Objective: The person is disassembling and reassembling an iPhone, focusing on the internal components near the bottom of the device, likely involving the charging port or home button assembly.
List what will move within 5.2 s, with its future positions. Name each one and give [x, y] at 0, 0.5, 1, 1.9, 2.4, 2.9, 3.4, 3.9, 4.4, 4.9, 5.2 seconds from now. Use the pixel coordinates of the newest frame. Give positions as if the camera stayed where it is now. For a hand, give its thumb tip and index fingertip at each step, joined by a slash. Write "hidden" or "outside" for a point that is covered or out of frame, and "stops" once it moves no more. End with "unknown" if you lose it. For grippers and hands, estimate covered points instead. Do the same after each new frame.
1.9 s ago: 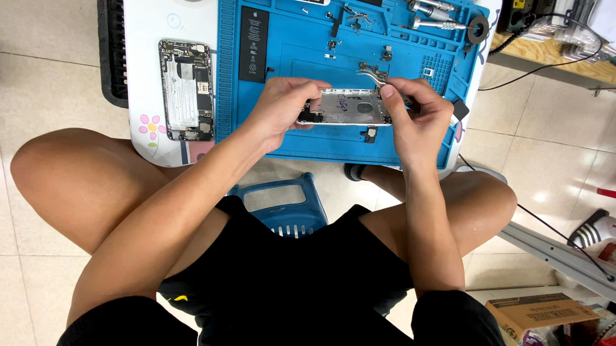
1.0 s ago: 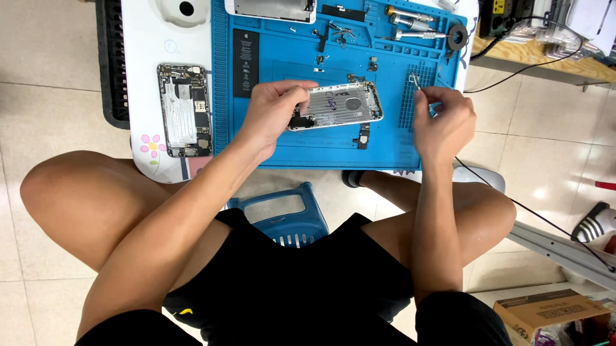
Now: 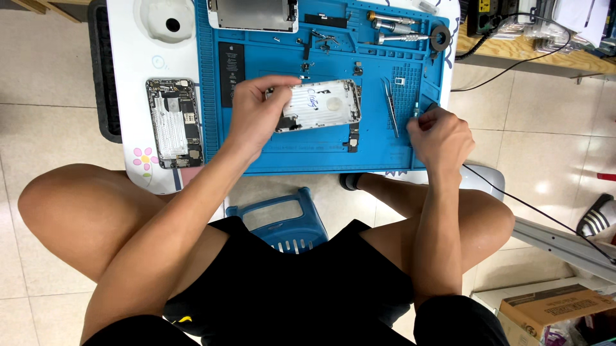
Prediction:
silver iPhone rear housing with blue handwriting: [316, 105] [316, 112] [318, 110] [317, 109] [317, 111] [318, 113] [318, 115] [317, 110] [321, 121] [329, 127] [328, 126]
light blue precision screwdriver: [416, 111] [424, 91] [388, 70] [386, 71] [383, 70] [384, 69] [385, 68] [388, 66] [366, 112] [344, 137] [343, 136]
left hand: [287, 100]/[303, 84] [290, 103]/[307, 88] [292, 100]/[308, 86] [292, 100]/[307, 85] [293, 102]/[309, 86] [295, 102]/[310, 87] [294, 103]/[312, 87] [292, 100]/[310, 84] [298, 107]/[317, 95] [306, 111]/[325, 100] [305, 109]/[322, 97]
right hand: [417, 124]/[421, 125] [422, 95]/[425, 90] [392, 68]/[389, 62] [385, 70]/[383, 66] [382, 70]/[380, 66] [383, 69]/[381, 65] [383, 68]/[380, 64] [386, 66]/[384, 60] [358, 113]/[364, 107] [334, 136]/[342, 131] [334, 136]/[342, 131]

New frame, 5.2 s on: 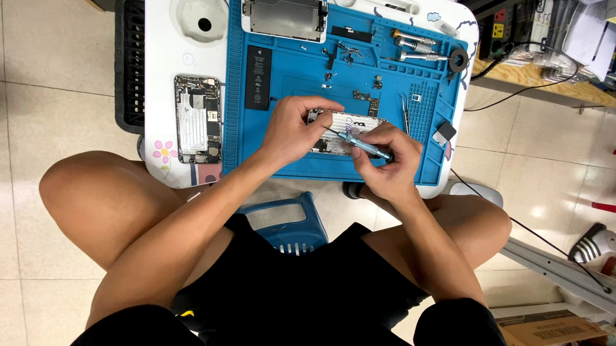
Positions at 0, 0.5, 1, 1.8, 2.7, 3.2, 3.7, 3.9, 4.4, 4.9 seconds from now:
light blue precision screwdriver: [362, 145] [362, 146] [374, 142] [362, 139] [358, 139] [366, 140] [355, 151] [355, 152] [355, 147] [349, 153]
right hand: [353, 145]/[361, 140] [354, 145]/[362, 141] [366, 139]/[373, 137] [355, 137]/[357, 138] [354, 137]/[354, 141] [358, 137]/[360, 138] [350, 148]/[351, 150] [351, 149]/[351, 152] [353, 146]/[353, 152] [346, 153]/[347, 160]

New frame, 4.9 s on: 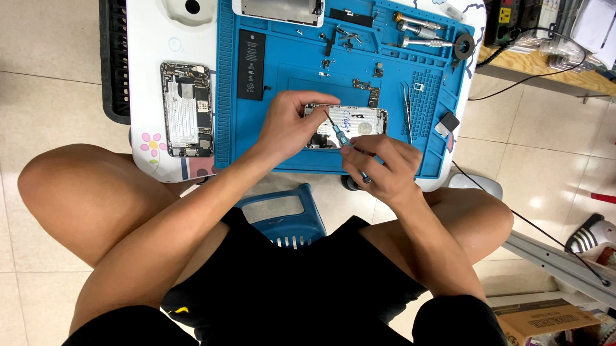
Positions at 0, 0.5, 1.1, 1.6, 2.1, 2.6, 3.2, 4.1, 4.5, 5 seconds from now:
light blue precision screwdriver: [347, 146] [347, 148] [344, 148] [347, 148] [343, 148] [346, 149] [356, 148] [361, 137] stops
right hand: [343, 146]/[345, 154] [340, 151]/[340, 155] [343, 150]/[338, 159] [346, 149]/[342, 156] [342, 149]/[338, 159] [340, 150]/[340, 158] [347, 145]/[350, 148] [353, 135]/[353, 126] stops

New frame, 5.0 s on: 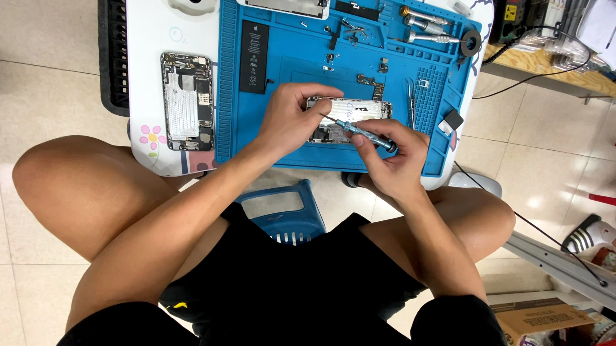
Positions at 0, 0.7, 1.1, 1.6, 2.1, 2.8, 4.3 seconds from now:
silver iPhone rear housing with blue handwriting: [348, 121] [348, 121] [349, 108] stops
light blue precision screwdriver: [365, 134] [368, 133] [376, 127] [363, 127] stops
right hand: [356, 132]/[357, 123] [361, 131]/[362, 124] [369, 120]/[373, 117] [358, 127]/[353, 124] stops

